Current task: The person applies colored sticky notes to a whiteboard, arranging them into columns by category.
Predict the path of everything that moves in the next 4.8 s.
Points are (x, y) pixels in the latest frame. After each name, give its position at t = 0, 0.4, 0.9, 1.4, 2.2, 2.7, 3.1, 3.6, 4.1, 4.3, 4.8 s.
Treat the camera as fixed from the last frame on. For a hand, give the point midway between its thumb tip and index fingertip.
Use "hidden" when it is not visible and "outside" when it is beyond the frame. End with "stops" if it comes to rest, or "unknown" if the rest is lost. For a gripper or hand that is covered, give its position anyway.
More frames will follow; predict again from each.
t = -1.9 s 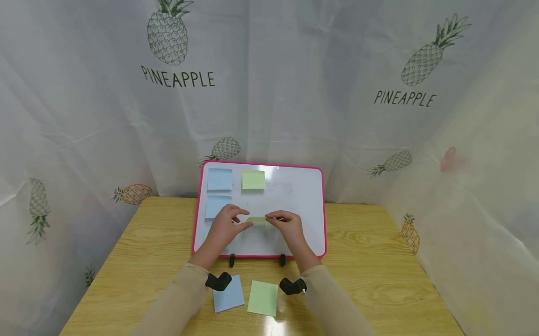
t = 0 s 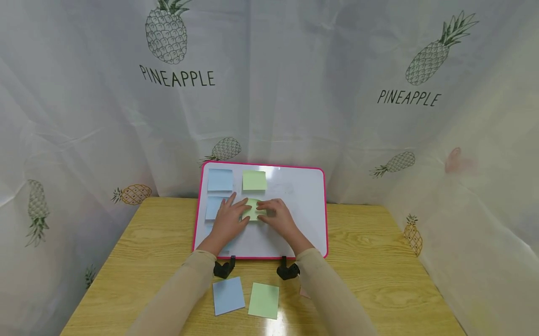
left hand: (250, 215) (251, 216) (248, 217) (246, 220) (250, 249) (255, 275) (257, 300) (256, 311) (258, 309) (258, 305) (255, 305)
right hand: (257, 215) (257, 213) (261, 213) (264, 216) (267, 250) (267, 281) (268, 302) (265, 314) (267, 310) (268, 307) (270, 298)

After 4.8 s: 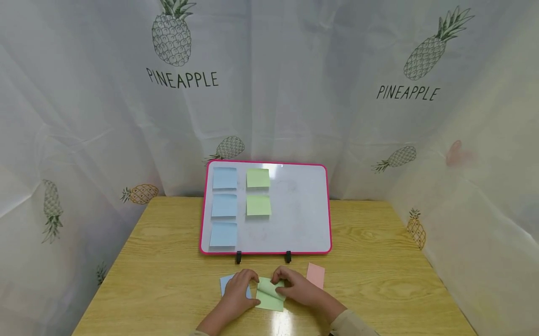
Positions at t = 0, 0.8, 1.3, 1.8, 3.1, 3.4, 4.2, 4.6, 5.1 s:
green sticky note: (270, 287) (273, 281) (273, 277) (272, 273) (276, 266) (277, 264) (277, 255) (273, 246) (261, 229)
left hand: (261, 298) (264, 302) (264, 298) (265, 299) (265, 297) (265, 297) (264, 297) (259, 270) (235, 239)
right hand: (275, 291) (276, 292) (279, 280) (280, 272) (287, 265) (288, 264) (288, 254) (283, 241) (274, 237)

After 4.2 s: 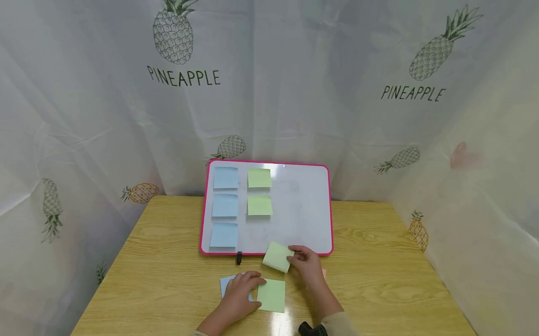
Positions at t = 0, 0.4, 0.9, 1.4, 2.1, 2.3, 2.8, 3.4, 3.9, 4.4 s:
green sticky note: (278, 257) (275, 247) (262, 230) (260, 233) stops
left hand: (265, 299) (260, 272) (236, 240) (237, 239) (249, 241) (252, 241) (255, 238) (256, 239) (254, 241) (251, 241)
right hand: (289, 256) (284, 242) (275, 238) (270, 243) (267, 243) (266, 243) (265, 243) (262, 238) (269, 237) (273, 239)

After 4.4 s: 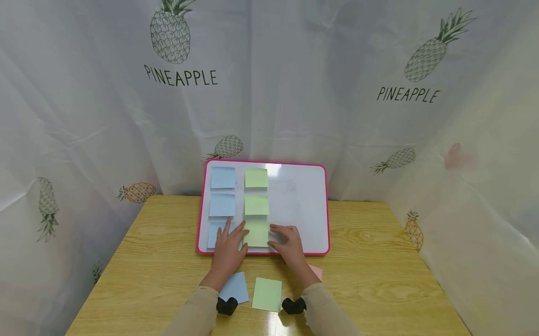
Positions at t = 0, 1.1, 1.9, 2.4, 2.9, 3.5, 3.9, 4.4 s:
pink sticky note pad: (316, 274) (316, 274) (312, 278) (308, 282) (308, 281) (308, 283) stops
left hand: (248, 241) (283, 266) (294, 296) (293, 299) (294, 299) (298, 300) stops
right hand: (270, 238) (302, 269) (308, 288) (306, 291) (306, 292) (310, 285) (312, 285) (312, 279)

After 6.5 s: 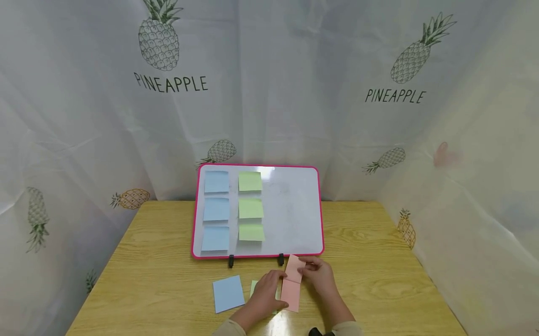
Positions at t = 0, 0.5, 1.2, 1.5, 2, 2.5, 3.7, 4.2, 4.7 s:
pink sticky note: (295, 268) (298, 258) (294, 231) (292, 216) (283, 191) (281, 181) (276, 179) stops
left hand: (290, 295) (290, 296) (291, 290) (288, 269) (275, 217) (260, 186) (270, 184) stops
right hand: (301, 268) (305, 257) (300, 229) (299, 214) (291, 197) (286, 187) (279, 184) stops

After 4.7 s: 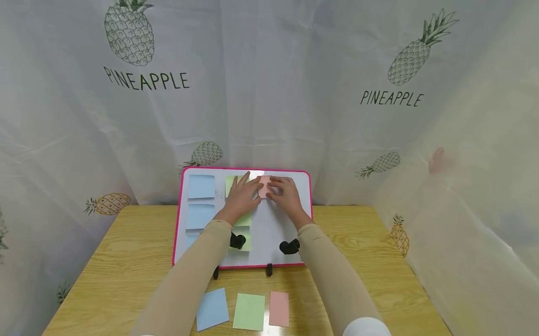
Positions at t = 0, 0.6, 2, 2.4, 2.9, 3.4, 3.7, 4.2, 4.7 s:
left hand: (263, 192) (261, 191) (270, 230) (272, 253) (272, 281) (275, 309) (275, 315) stops
right hand: (267, 189) (268, 189) (280, 231) (283, 255) (282, 280) (284, 307) (284, 313) stops

